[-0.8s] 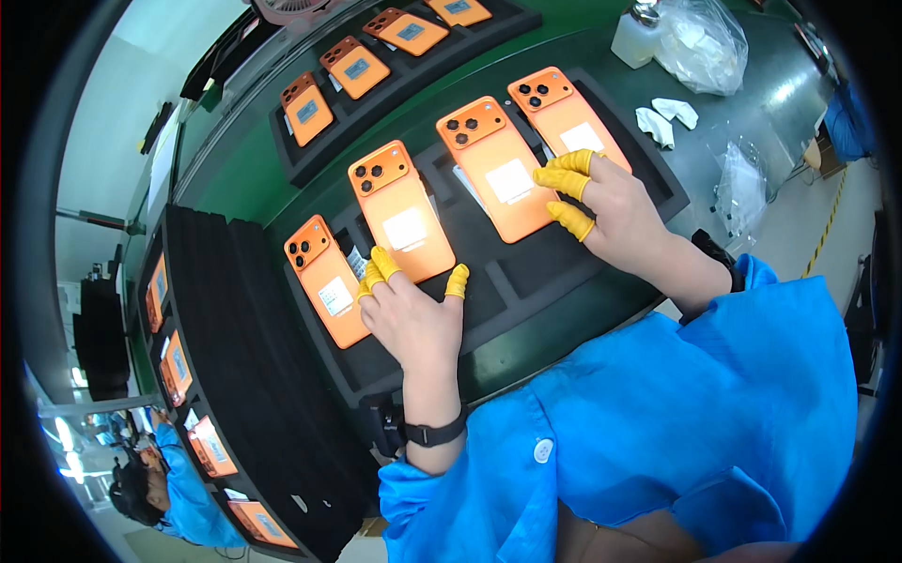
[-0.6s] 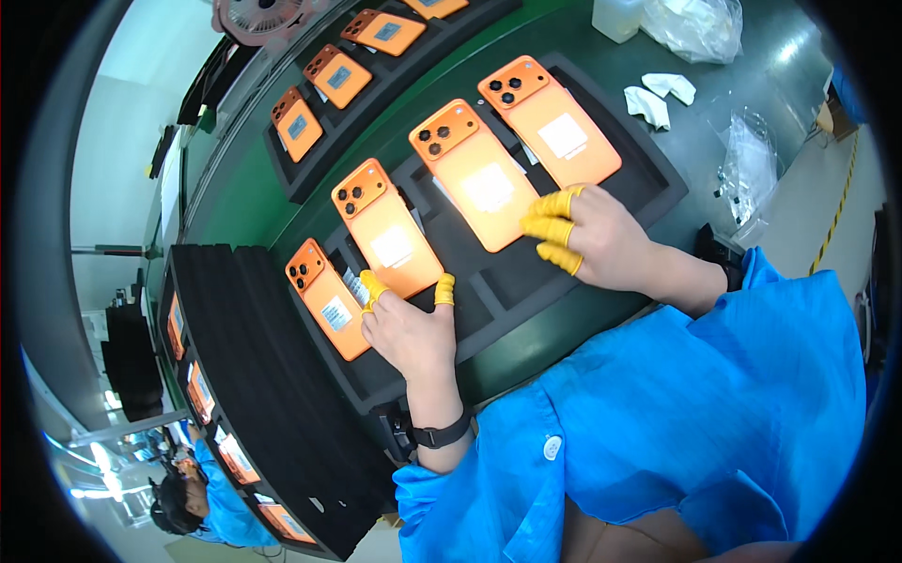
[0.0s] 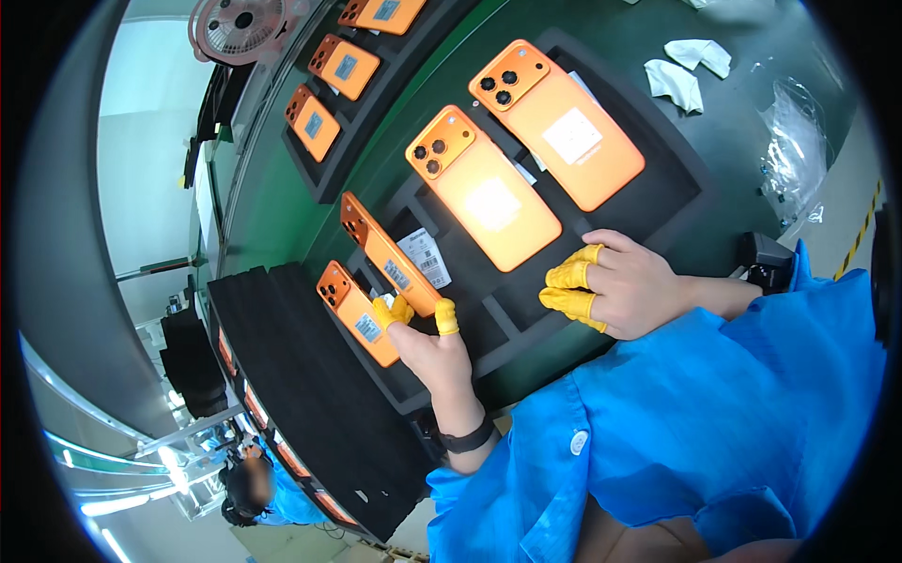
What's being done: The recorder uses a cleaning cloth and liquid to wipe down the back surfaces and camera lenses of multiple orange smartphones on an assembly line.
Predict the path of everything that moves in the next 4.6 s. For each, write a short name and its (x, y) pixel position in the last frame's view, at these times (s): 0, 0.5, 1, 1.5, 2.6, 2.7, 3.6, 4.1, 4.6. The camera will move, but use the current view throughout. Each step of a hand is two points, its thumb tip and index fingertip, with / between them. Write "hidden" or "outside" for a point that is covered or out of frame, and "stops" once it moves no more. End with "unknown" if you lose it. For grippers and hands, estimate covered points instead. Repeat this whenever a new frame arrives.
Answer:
orange smartphone: (389, 256) (386, 259) (369, 255) (369, 255) (369, 255) (369, 255) (388, 257) (378, 263) (372, 266)
orange smartphone: (483, 189) (483, 189) (483, 189) (483, 187) (469, 257) (468, 256) (481, 202) stops
orange smartphone: (558, 124) (558, 124) (558, 124) (556, 126) (597, 167) (595, 166) (540, 124) stops
left hand: (436, 303)/(390, 302) (442, 303)/(401, 302) (471, 266)/(399, 262) (472, 211)/(440, 205) (473, 277)/(429, 271) (471, 276)/(427, 270) (462, 282)/(413, 299) (430, 297)/(394, 288) (419, 302)/(389, 288)
right hand: (579, 307)/(567, 299) (584, 308)/(556, 297) (622, 170)/(597, 130) (580, 137)/(592, 87) (622, 204)/(623, 127) (621, 204)/(621, 126) (558, 232)/(557, 178) (549, 254)/(557, 202) (551, 254)/(560, 206)

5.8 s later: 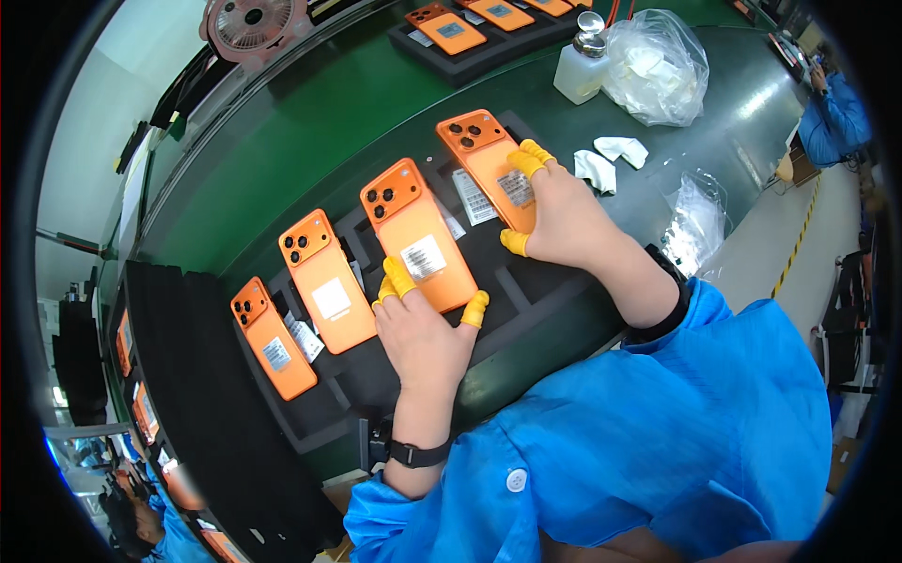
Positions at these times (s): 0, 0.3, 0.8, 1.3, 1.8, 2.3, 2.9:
orange smartphone: (417, 236) (411, 237) (419, 239) (411, 228) (412, 242) (409, 260) (433, 242)
orange smartphone: (492, 167) (505, 163) (489, 179) (496, 178) (500, 183) (502, 194) (502, 179)
left hand: (473, 303)/(415, 297) (469, 302)/(407, 289) (474, 296)/(417, 293) (459, 300)/(406, 295) (311, 428)/(284, 424) (315, 433)/(288, 427) (324, 435)/(296, 428)
right hand: (511, 233)/(526, 170) (527, 223)/(526, 156) (508, 222)/(519, 160) (540, 221)/(546, 172) (587, 245)/(579, 211) (603, 259)/(585, 253) (617, 252)/(609, 242)

